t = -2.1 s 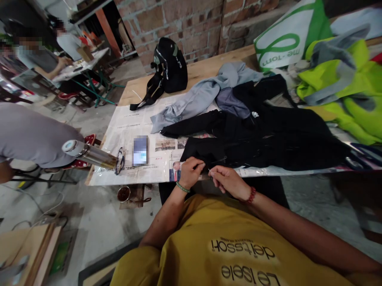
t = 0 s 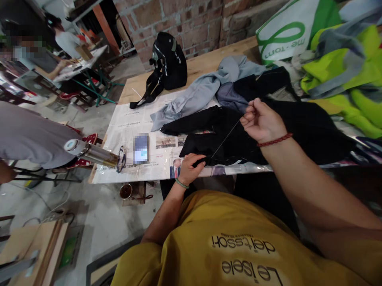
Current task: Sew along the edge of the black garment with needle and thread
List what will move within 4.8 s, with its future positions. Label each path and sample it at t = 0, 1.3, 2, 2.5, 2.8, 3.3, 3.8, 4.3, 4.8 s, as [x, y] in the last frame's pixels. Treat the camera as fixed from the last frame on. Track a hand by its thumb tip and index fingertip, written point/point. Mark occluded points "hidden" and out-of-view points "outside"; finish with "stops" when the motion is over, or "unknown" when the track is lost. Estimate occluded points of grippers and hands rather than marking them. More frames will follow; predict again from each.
black garment: [267, 137] [276, 129] [274, 127] [274, 127] [275, 127] [275, 127] [275, 128] [271, 127] [276, 127]
sewing needle with thread: [247, 109] [250, 122] [210, 162] [209, 161] [207, 162] [208, 161] [207, 162] [204, 158] [207, 157]
left hand: [204, 162]/[206, 157] [197, 155]/[197, 154] [199, 159]/[202, 158] [204, 161]/[205, 160] [204, 161]/[206, 161] stops
right hand: [254, 96]/[254, 101] [257, 115]/[255, 117] [211, 165]/[206, 169] [211, 164]/[207, 169] [208, 164]/[207, 170] [209, 163]/[209, 168] [210, 165]/[210, 171] [209, 164]/[206, 168] [206, 155]/[207, 161]

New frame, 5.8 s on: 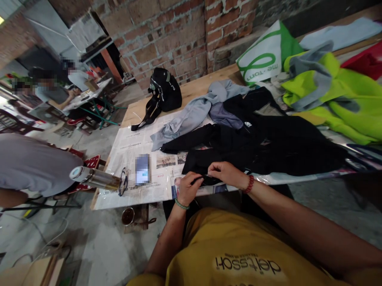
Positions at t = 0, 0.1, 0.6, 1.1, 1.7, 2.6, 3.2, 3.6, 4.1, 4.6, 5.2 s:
black garment: [264, 145] [263, 145] [264, 145] [264, 145] [263, 144] [261, 145] [252, 148] stops
sewing needle with thread: [208, 174] [207, 174] [208, 172] [206, 173] [203, 176] [205, 167] [203, 175] [201, 178] [202, 178] [204, 171] [199, 160]
left hand: [202, 178]/[203, 178] [202, 178]/[203, 178] [206, 183]/[206, 179] [210, 186]/[207, 180] [209, 184]/[206, 182] [202, 179]/[202, 179] [201, 180]/[203, 179] [199, 181]/[204, 179] [200, 180]/[204, 180] stops
right hand: [208, 173]/[210, 176] [208, 172]/[209, 175] [208, 170]/[209, 174] [207, 172]/[207, 172] [204, 177]/[205, 177] [204, 164]/[207, 166] [202, 171]/[205, 169] [202, 177]/[204, 177] [204, 178]/[204, 173] [204, 169]/[206, 170] [199, 165]/[198, 162]

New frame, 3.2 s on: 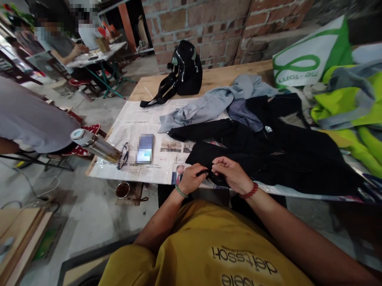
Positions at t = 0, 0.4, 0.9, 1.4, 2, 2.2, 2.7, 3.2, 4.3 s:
sewing needle with thread: [212, 168] [210, 170] [211, 171] [214, 164] [214, 152] [207, 162] [234, 135] [208, 158] [208, 166]
right hand: [213, 164]/[214, 163] [211, 169]/[211, 170] [214, 171]/[213, 167] [215, 163]/[216, 164] [214, 157]/[212, 153] [213, 158]/[210, 159] [239, 140]/[229, 139] [212, 161]/[205, 160] [214, 170]/[206, 171]

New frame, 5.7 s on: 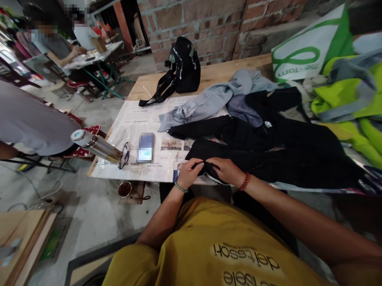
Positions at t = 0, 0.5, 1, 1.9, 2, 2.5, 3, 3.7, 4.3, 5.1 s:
right hand: [210, 166]/[203, 166] [212, 172]/[209, 167] [209, 167]/[207, 168] [210, 169]/[206, 167] [208, 172]/[206, 168] [210, 168]/[205, 162] [209, 170]/[203, 162] [207, 174]/[204, 156] [209, 171]/[205, 169] [210, 171]/[204, 168]

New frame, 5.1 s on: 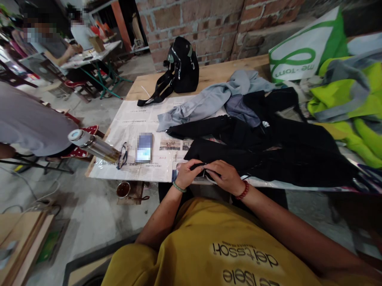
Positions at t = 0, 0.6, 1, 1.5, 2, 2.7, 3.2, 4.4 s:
sewing needle with thread: [204, 167] [203, 167] [205, 166] [203, 166] [204, 165] [202, 159] [212, 141] [201, 172]
right hand: [208, 171]/[202, 168] [207, 172]/[201, 169] [206, 167]/[204, 167] [205, 171]/[201, 171] [206, 168]/[204, 170] [207, 161]/[207, 162] [217, 144]/[217, 143] [204, 174]/[201, 176]

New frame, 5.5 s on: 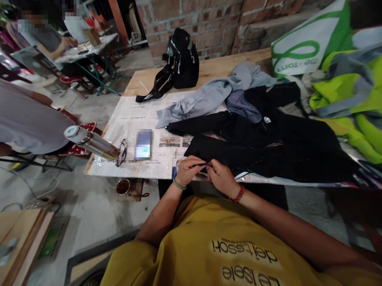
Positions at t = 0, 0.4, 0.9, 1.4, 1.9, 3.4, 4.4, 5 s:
sewing needle with thread: [207, 163] [206, 160] [207, 159] [208, 159] [207, 158] [223, 132] [205, 157] [203, 159]
left hand: [205, 166]/[207, 164] [204, 164]/[207, 162] [202, 162]/[206, 160] [202, 163]/[205, 161] [203, 163]/[204, 161] stops
right hand: [207, 166]/[208, 171] [207, 167]/[208, 165] [211, 165]/[212, 164] [207, 160]/[203, 162] [207, 157]/[209, 159] [227, 131]/[226, 132] [209, 158]/[202, 161] [210, 160]/[202, 162]

